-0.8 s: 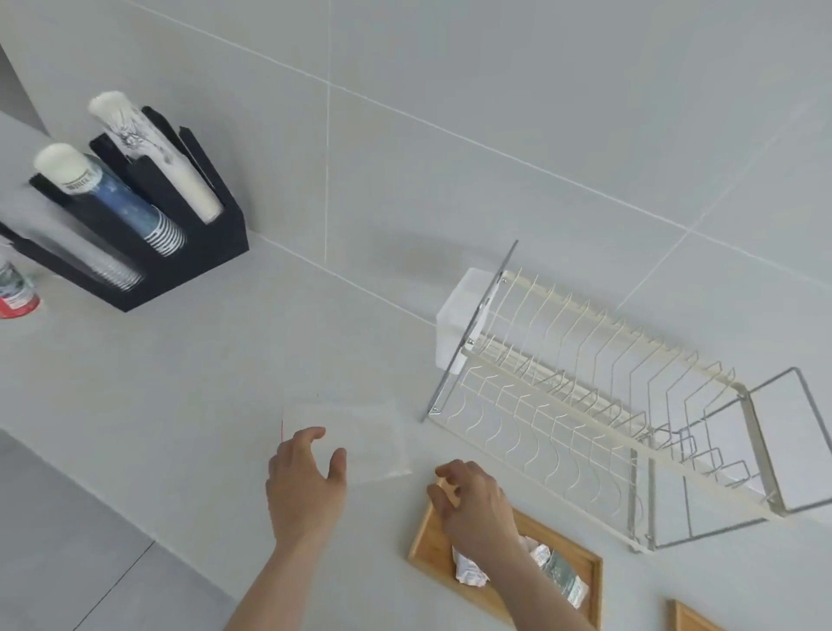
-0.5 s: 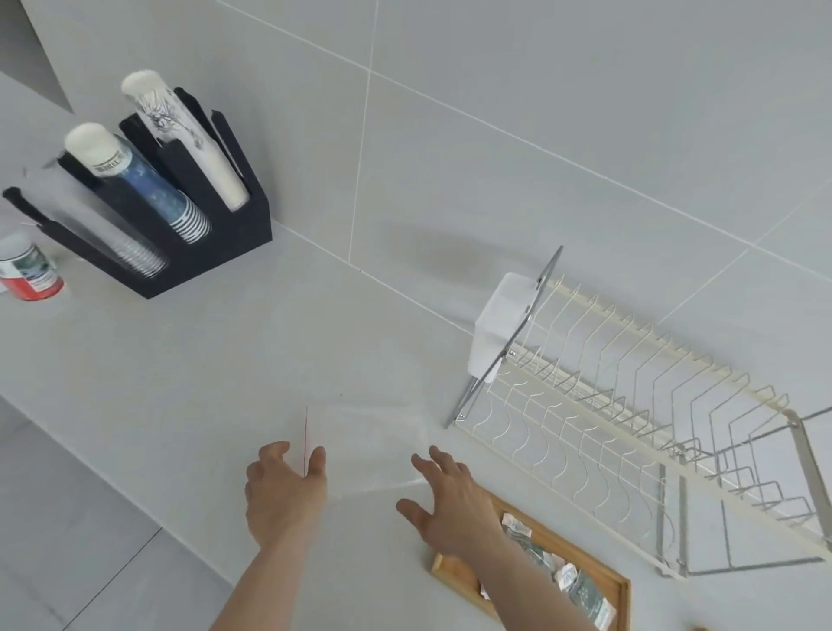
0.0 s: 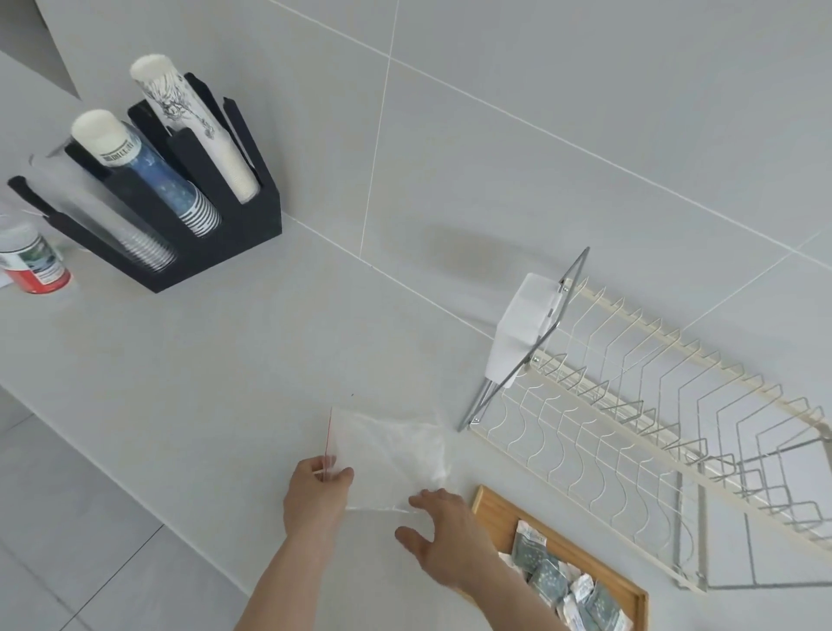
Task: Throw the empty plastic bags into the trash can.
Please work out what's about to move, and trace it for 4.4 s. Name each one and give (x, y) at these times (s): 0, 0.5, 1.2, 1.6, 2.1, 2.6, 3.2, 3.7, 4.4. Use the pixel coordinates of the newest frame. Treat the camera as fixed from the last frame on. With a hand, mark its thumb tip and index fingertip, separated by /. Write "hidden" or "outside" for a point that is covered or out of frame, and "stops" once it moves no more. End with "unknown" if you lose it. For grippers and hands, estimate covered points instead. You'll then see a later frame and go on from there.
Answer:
clear plastic zip bag: (387, 461) (447, 432) (478, 467) (527, 492) (663, 597) outside outside outside outside
left hand: (351, 474)/(334, 462) (405, 442)/(390, 412) (430, 491)/(429, 464) (480, 500)/(471, 486) (604, 595)/(595, 575) outside outside outside outside
right hand: (400, 525)/(412, 491) (471, 465)/(461, 471) (526, 499)/(512, 498) (576, 557)/(566, 539) outside outside unknown

